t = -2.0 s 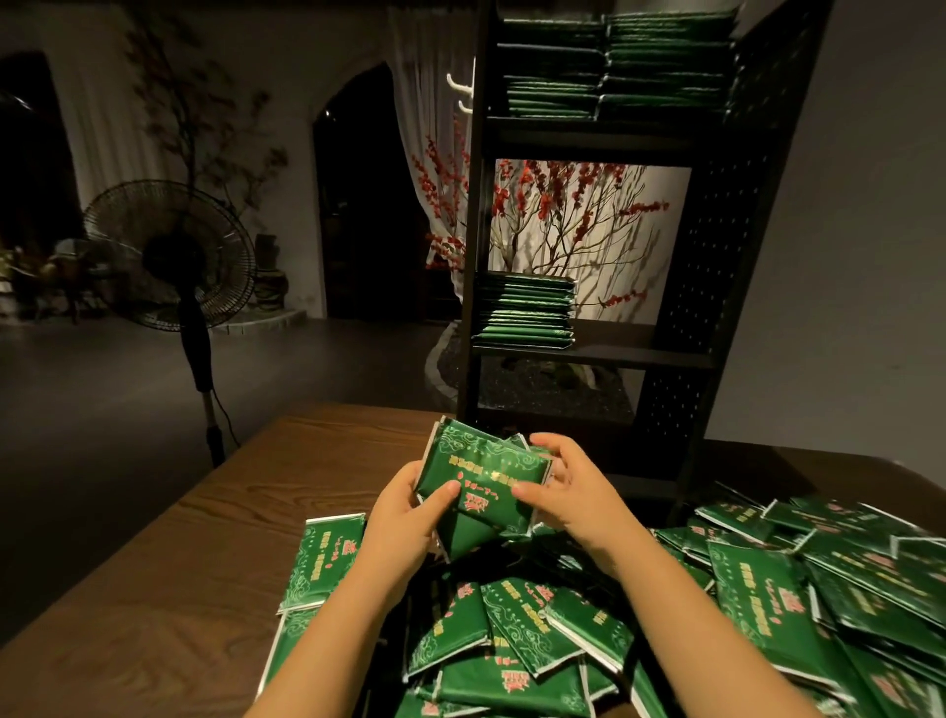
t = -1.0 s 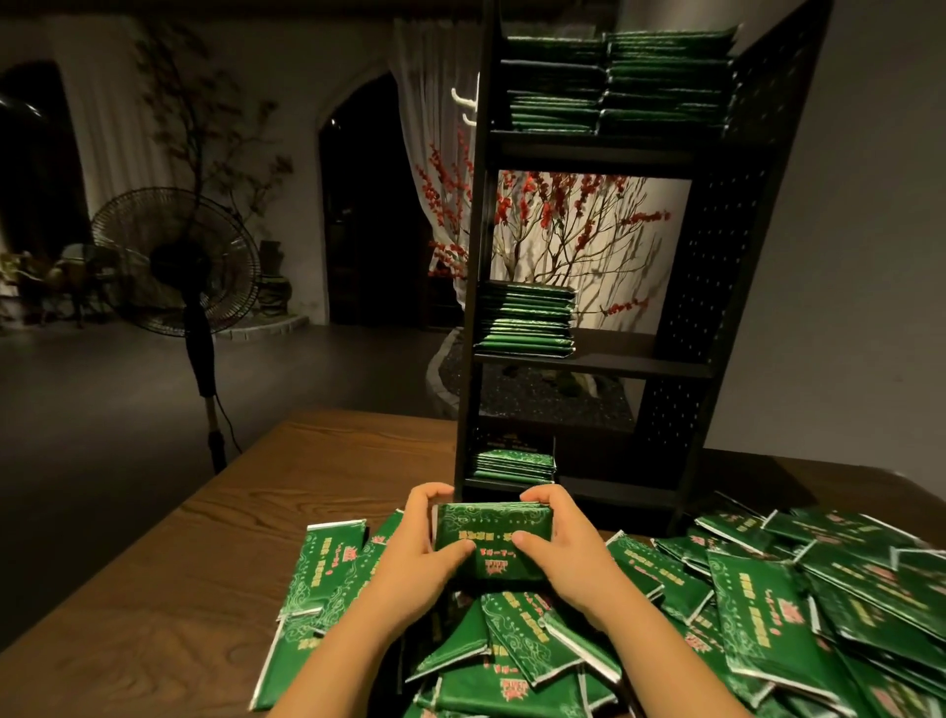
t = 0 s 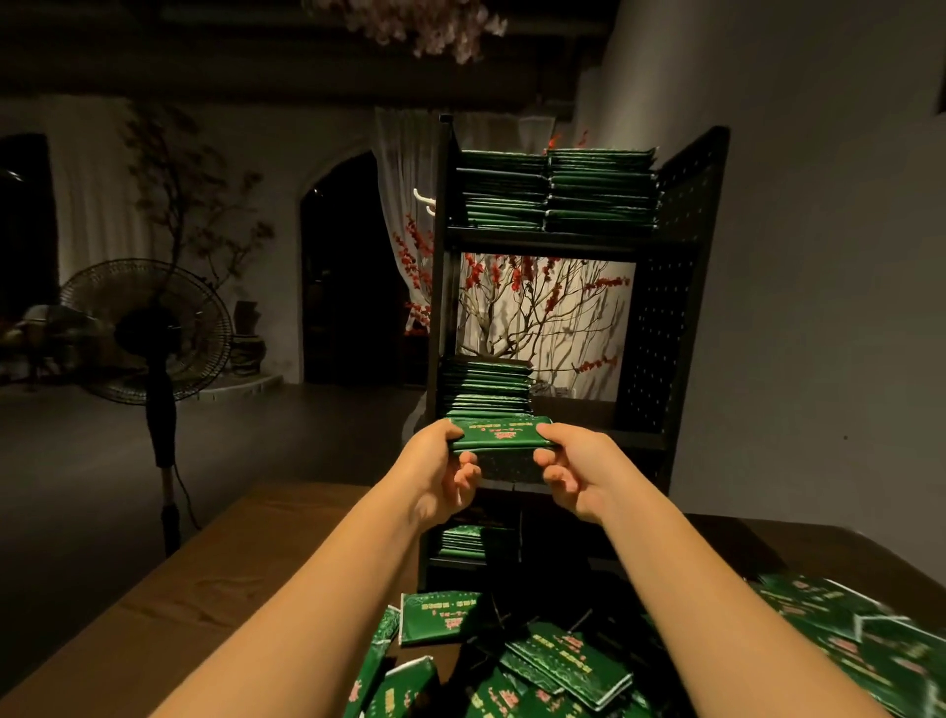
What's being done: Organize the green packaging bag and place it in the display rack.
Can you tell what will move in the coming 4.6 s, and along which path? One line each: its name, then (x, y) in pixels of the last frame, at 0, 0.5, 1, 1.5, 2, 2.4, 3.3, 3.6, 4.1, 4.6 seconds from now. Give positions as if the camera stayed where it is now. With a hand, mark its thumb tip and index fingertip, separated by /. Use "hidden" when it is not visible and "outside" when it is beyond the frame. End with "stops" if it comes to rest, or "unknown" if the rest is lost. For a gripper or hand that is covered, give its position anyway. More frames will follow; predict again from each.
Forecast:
bunch of green packets: hidden hidden hidden hidden hidden hidden (440, 618) (448, 615) (452, 623) (467, 589)
left hand: (463, 436)/(484, 446) (463, 429)/(471, 445) (460, 408)/(476, 427) (462, 429)/(474, 430) (454, 436)/(461, 434) (463, 428)/(469, 430) (419, 576)/(426, 573) (416, 609)/(426, 601) (426, 608)/(435, 584) (411, 595)/(428, 579)
right hand: (533, 433)/(527, 445) (531, 422)/(523, 441) (529, 426)/(522, 432) (526, 429)/(521, 432) (527, 432)/(520, 430) (523, 432)/(519, 431) (462, 591)/(457, 582) (456, 643)/(473, 595) (502, 627)/(468, 592) (513, 564)/(495, 528)

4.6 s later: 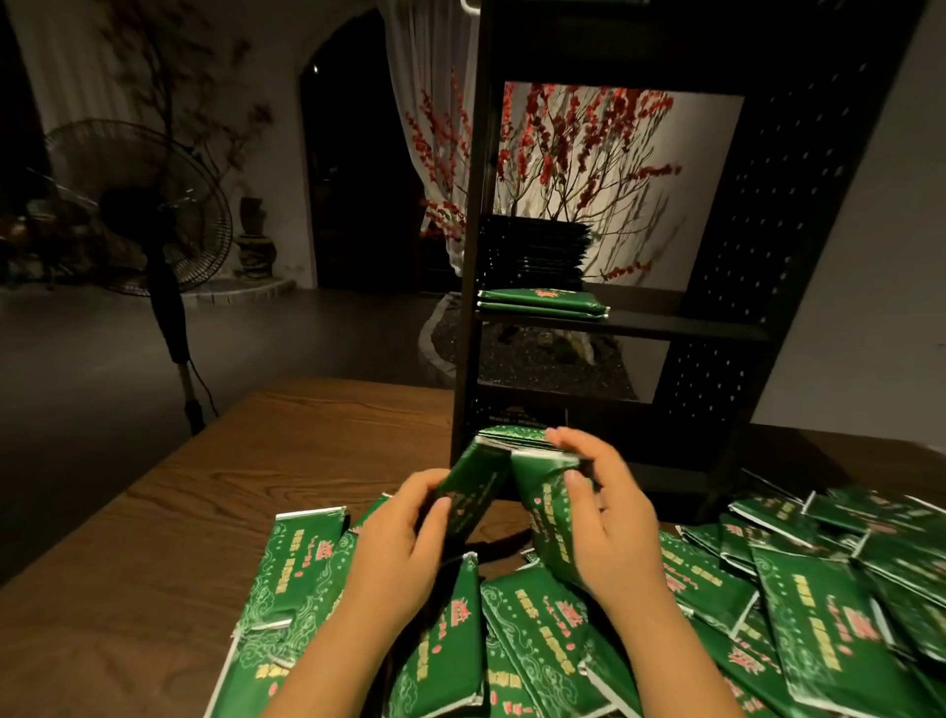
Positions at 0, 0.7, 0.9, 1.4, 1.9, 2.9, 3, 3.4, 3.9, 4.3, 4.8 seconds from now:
bunch of green packets: (514, 496) (538, 526) (523, 519) (504, 554) (496, 464) (501, 528) (501, 527) (509, 478) (551, 383) (580, 279) (543, 276)
left hand: (445, 498)/(465, 482) (509, 542)/(513, 510) (486, 516)/(508, 496) (502, 531)/(515, 517) (475, 460)/(460, 436) (472, 538)/(464, 464) (469, 534)/(465, 466) (475, 492)/(472, 454) (504, 396)/(515, 385) (541, 284)/(541, 312) (507, 285)/(505, 304)
right hand: (570, 470)/(550, 428) (588, 462)/(584, 437) (574, 465)/(564, 433) (528, 489)/(528, 423) (527, 490)/(547, 451) (525, 541)/(532, 494) (524, 542)/(532, 495) (545, 494)/(544, 466) (591, 396)/(581, 378) (630, 266)/(649, 261) (610, 242)/(602, 280)

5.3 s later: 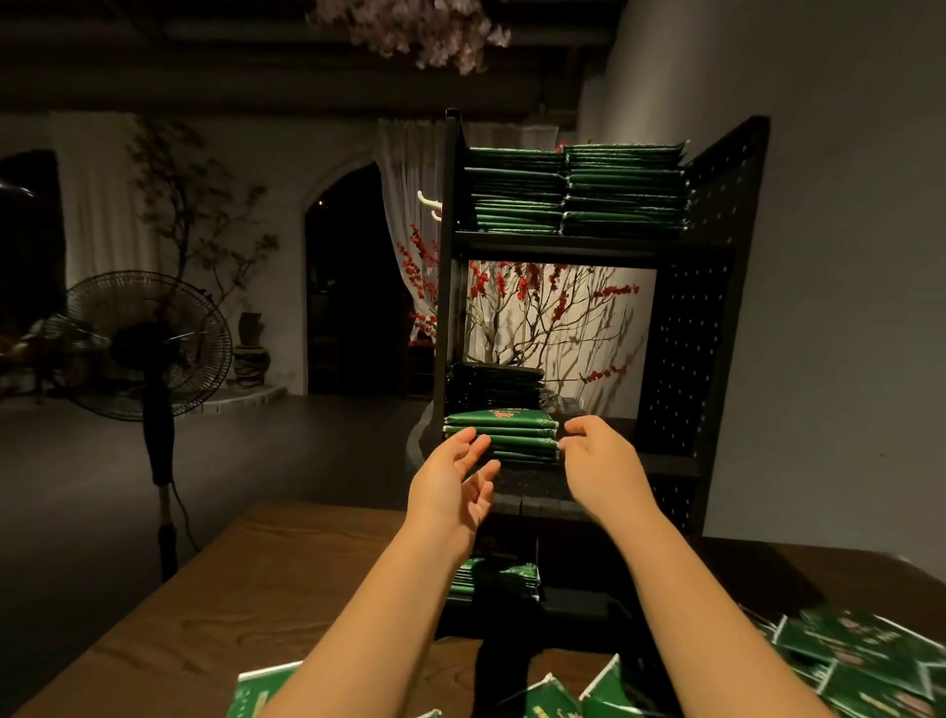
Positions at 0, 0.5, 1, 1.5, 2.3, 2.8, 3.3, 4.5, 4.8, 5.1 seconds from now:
bunch of green packets: hidden hidden outside outside outside outside (483, 664) outside (498, 694) (501, 704)
left hand: (467, 445)/(478, 430) (494, 466)/(501, 458) (468, 591)/(478, 593) outside outside outside (364, 638)/(393, 673) (437, 660)/(418, 624) (431, 646)/(448, 662) (463, 693)/(417, 611)
right hand: (574, 435)/(563, 422) (539, 465)/(530, 457) (472, 606)/(461, 608) outside outside (545, 704)/(523, 688) (558, 626)/(534, 620) (543, 650)/(529, 642) (567, 665)/(553, 679) (572, 677)/(565, 671)

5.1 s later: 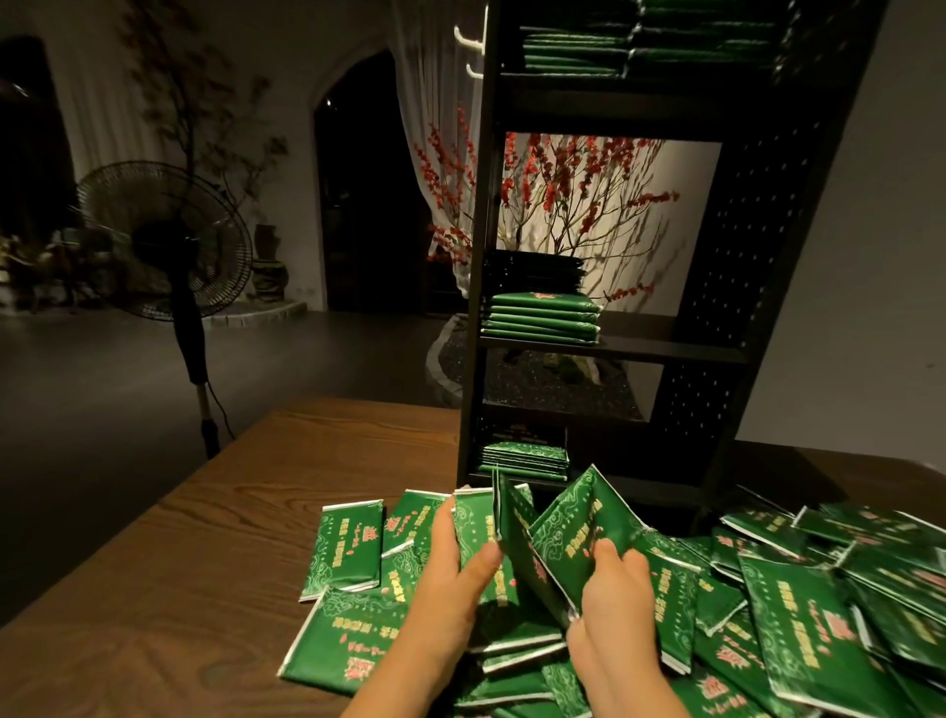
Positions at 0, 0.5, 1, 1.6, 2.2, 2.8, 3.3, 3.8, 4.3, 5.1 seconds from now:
bunch of green packets: (535, 555) (526, 553) (492, 560) (518, 542) (511, 575) (513, 574) (534, 527) (559, 370) (565, 264) (552, 286)
left hand: (507, 535)/(453, 480) (499, 529)/(495, 561) (519, 554)/(510, 536) (487, 570)/(472, 517) (493, 583)/(466, 492) (488, 600)/(471, 500) (496, 549)/(496, 495) (532, 385)/(533, 389) (533, 268)/(535, 278) (514, 294)/(525, 288)
right hand: (599, 541)/(592, 537) (589, 540)/(584, 530) (528, 524)/(529, 498) (546, 554)/(570, 498) (521, 575)/(546, 504) (541, 600)/(547, 519) (559, 557)/(567, 506) (610, 396)/(606, 375) (613, 258)/(610, 275) (603, 285)/(587, 285)

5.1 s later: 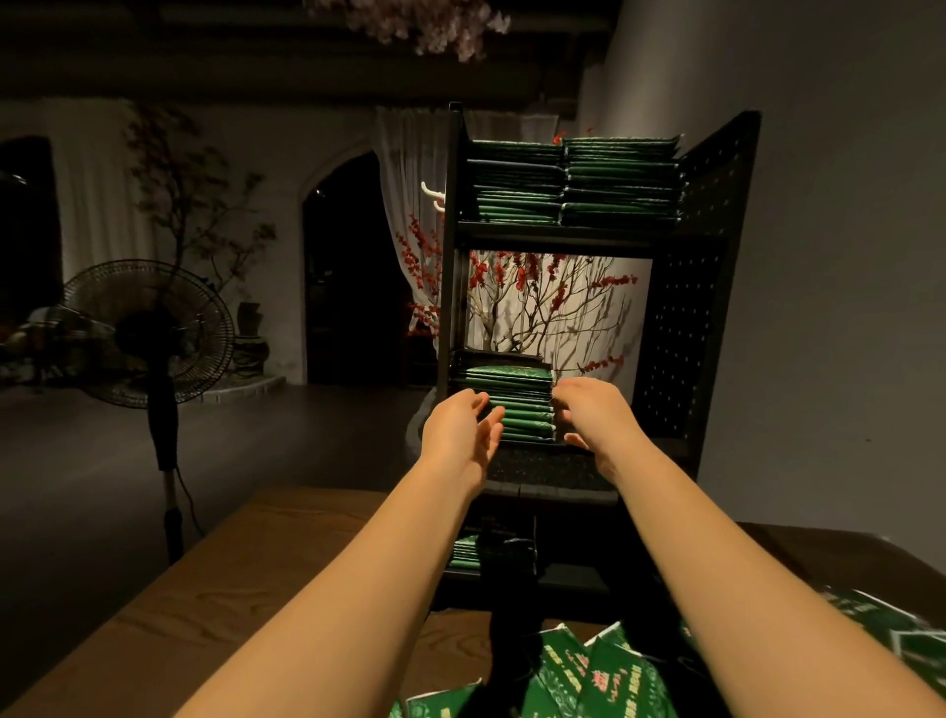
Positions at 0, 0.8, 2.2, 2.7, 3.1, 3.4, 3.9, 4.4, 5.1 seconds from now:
bunch of green packets: (315, 665) (315, 665) (367, 648) (381, 637) (367, 625) (292, 591) (394, 626) (400, 646) (395, 629)
left hand: (476, 398)/(486, 393) (447, 573)/(458, 570) (376, 659)/(345, 613) (390, 666)/(346, 609) (368, 661)/(328, 589) (313, 617)/(296, 598) (354, 624)/(339, 588) (368, 654)/(359, 605) (359, 650)/(364, 630)
right hand: (556, 388)/(543, 386) (455, 578)/(447, 581) (382, 659)/(403, 620) (386, 695)/(404, 649) (384, 683)/(408, 627) (381, 708)/(388, 690) (434, 621)/(437, 621) (431, 633)/(452, 583) (446, 630)/(445, 608)

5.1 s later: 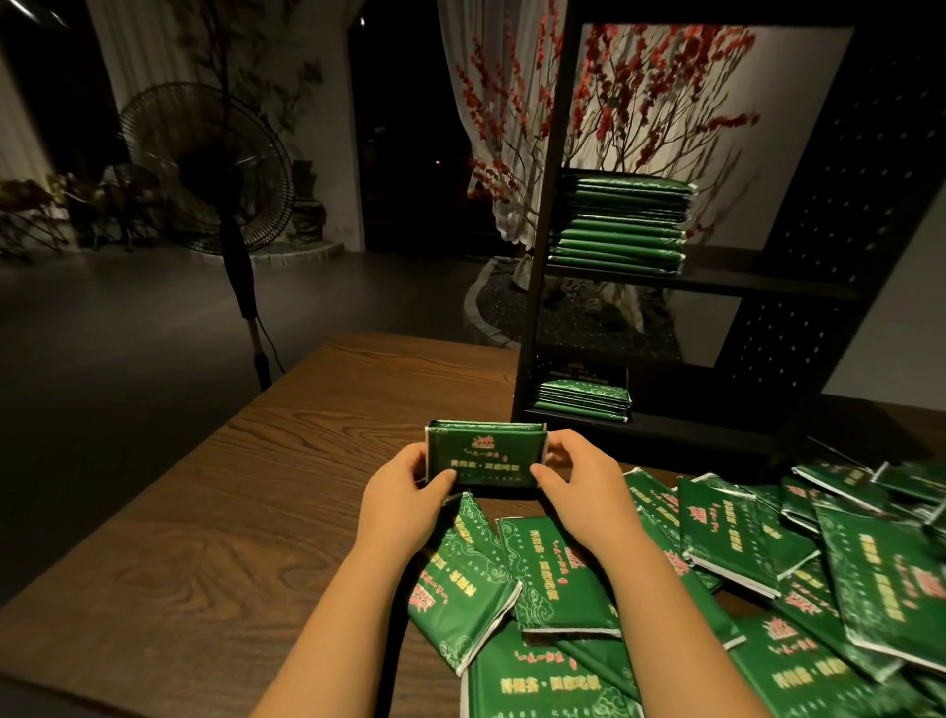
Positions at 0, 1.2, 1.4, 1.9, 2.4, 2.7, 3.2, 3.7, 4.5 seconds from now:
bunch of green packets: (485, 453) (667, 164) (661, 137) (638, 170) stops
bunch of green packets: (507, 583) (507, 583) (507, 583) (507, 583) (507, 583) (507, 583) (507, 583) (509, 536) (489, 516)
left hand: (448, 468)/(452, 452) (606, 195)/(619, 204) (613, 160)/(626, 166) (590, 189)/(605, 186) (604, 209)/(611, 189) (588, 309)/(596, 310) (570, 606)/(551, 505) (546, 592)/(530, 501) (477, 463)/(461, 451)
right hand: (534, 459)/(533, 440) (749, 181)/(747, 171) (737, 142)/(734, 139) (716, 174)/(700, 165) (716, 189)/(709, 162) (608, 310)/(602, 310) (567, 514)/(565, 486) (534, 517)/(557, 510) (500, 485)/(498, 454)

